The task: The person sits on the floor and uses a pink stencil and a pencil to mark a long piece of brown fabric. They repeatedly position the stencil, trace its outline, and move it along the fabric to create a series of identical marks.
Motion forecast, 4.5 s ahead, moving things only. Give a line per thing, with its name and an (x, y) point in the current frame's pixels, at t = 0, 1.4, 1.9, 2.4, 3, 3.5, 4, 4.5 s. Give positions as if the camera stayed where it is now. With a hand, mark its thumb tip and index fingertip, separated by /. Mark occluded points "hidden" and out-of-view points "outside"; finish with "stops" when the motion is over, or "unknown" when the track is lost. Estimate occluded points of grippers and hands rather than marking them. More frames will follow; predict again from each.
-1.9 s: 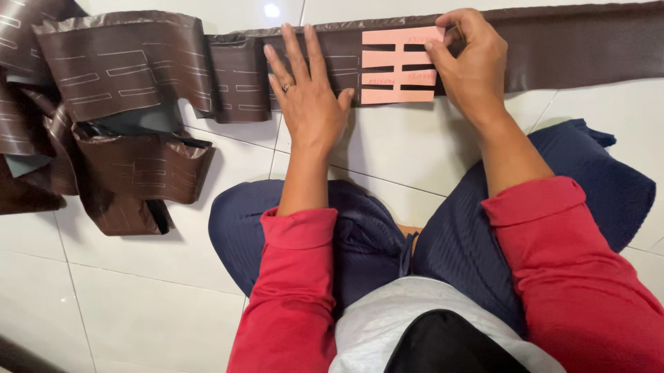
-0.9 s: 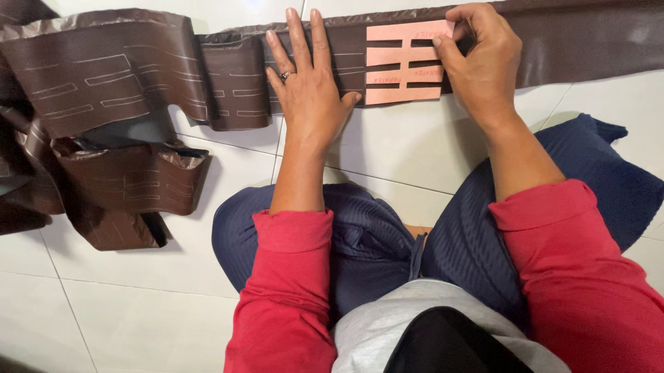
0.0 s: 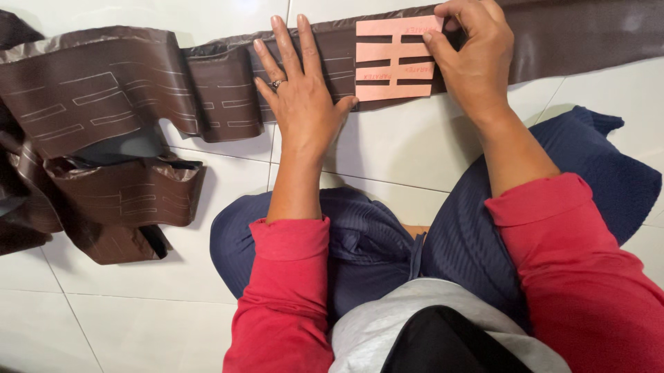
pink paper stencil: (395, 58) (399, 52) (399, 54) (395, 53) (395, 53) (405, 47) stops
right hand: (433, 35)/(442, 18) (447, 26)/(459, 8) (449, 30)/(460, 20) (470, 1)/(485, 7) (465, 15)/(473, 14) (466, 13)/(466, 9) (465, 9)/(466, 10) (465, 7)/(465, 5)

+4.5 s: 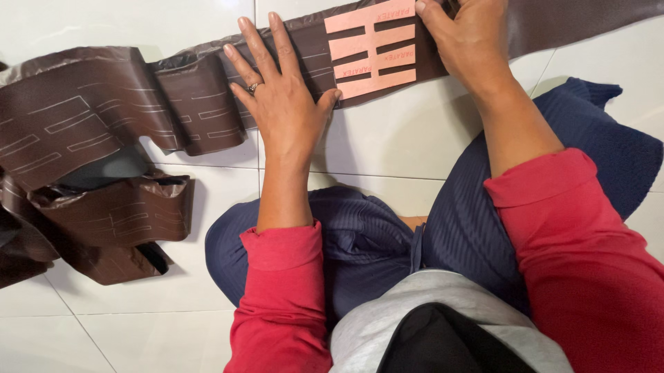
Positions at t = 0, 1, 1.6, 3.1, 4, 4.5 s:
pink paper stencil: (372, 47) (376, 47) (376, 49) (377, 80) (381, 74) (384, 70)
left hand: (338, 96)/(269, 16) (340, 95)/(273, 16) (339, 96)/(272, 16) (342, 103)/(272, 21) (347, 99)/(279, 13) (351, 96)/(283, 12)
right hand: (425, 3)/(426, 1) (427, 6)/(432, 8) (427, 8)/(434, 11) (422, 35)/(432, 30) (429, 31)/(441, 25) (433, 25)/(443, 26)

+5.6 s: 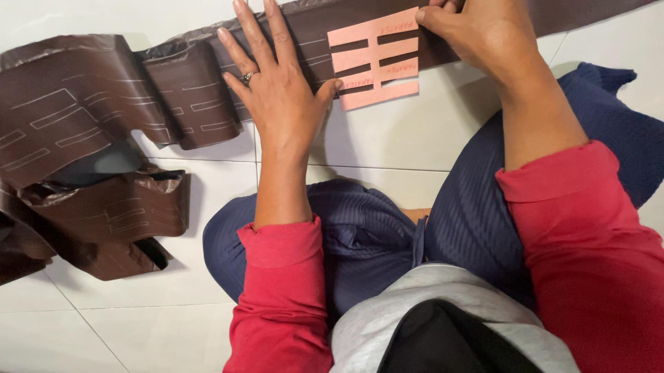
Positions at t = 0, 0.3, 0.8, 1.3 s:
right hand: (425, 13)/(434, 15) (425, 11)/(441, 21) (430, 10)/(447, 21) (420, 28)/(431, 9)

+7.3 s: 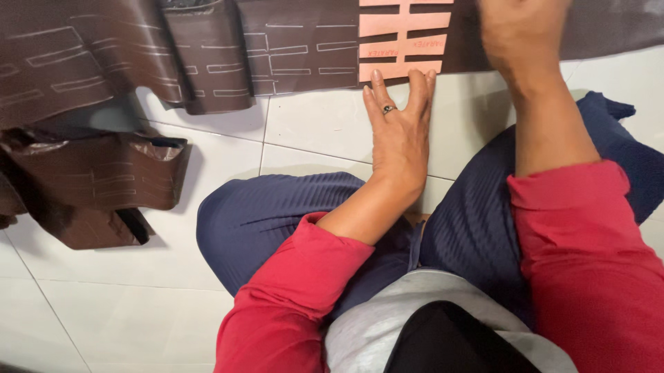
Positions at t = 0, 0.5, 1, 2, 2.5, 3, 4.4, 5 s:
pink paper stencil: (403, 37) (411, 21) (407, 21) stops
thin yellow pencil: hidden (411, 62) (411, 56) (400, 48) (431, 24) (410, 25) outside (488, 0)
left hand: (411, 120)/(428, 67) (421, 129)/(418, 82) (419, 122)/(421, 74) (421, 129)/(412, 105) (421, 114)/(423, 70) (421, 119)/(421, 77) (422, 111)/(426, 60) (418, 107)/(426, 56)

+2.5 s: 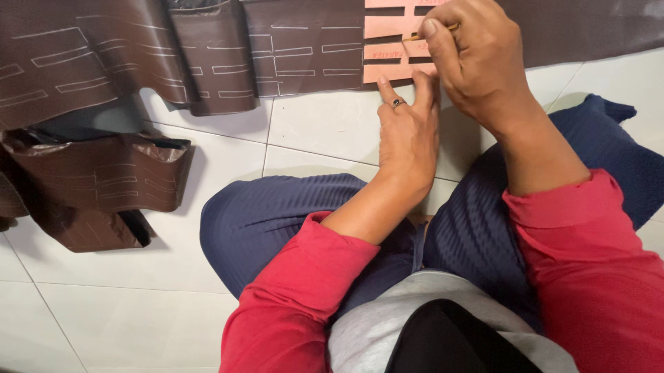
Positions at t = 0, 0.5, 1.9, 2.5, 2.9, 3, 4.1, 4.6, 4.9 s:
thin yellow pencil: (432, 33) (411, 34) (455, 2) (488, 10) (492, 10) (490, 10) (469, 30) (476, 39) (471, 43)
left hand: (421, 121)/(423, 77) (421, 125)/(421, 84) (422, 118)/(426, 68) stops
right hand: (438, 29)/(435, 34) (417, 27)/(414, 31) outside/(458, 14) (497, 9)/(488, 14) (504, 7)/(493, 16) (500, 9)/(493, 18) (477, 27)/(470, 31) (485, 32)/(483, 38) (475, 37)/(475, 42)

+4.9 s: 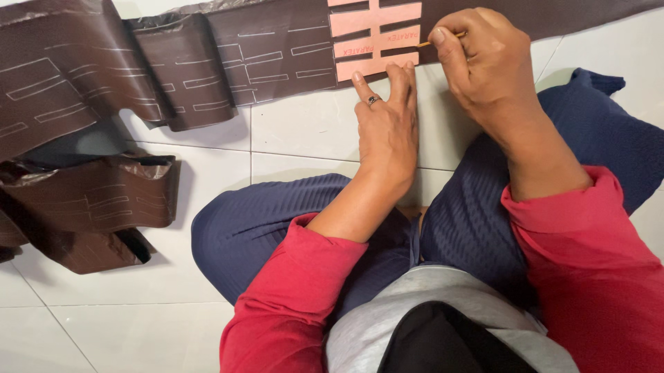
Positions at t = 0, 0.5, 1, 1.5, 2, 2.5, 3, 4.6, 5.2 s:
pink paper stencil: (376, 31) (375, 30) (369, 27) (369, 25) (367, 13) (404, 17) (394, 11) hidden (361, 1)
long brown fabric strip: (209, 69) (209, 69) (209, 69) (209, 69) (209, 69) (209, 69) (209, 69) (199, 44) (186, 54)
thin yellow pencil: (441, 39) (418, 54) (438, 57) (440, 53) (426, 69) (372, 72) (449, 38) hidden hidden
left hand: (400, 116)/(404, 61) (398, 111)/(401, 57) (395, 101)/(392, 59) (387, 87)/(390, 61) (383, 54)/(382, 55) (383, 36)/(389, 28) (368, 33)/(384, 29) (323, 49)/(286, 0) (291, 35)/outside
right hand: (443, 34)/(444, 37) (425, 54)/(425, 54) (442, 56)/(442, 56) (444, 53)/(443, 54) (429, 70)/(426, 64) (376, 89)/(372, 77) (467, 37)/(455, 41) unknown

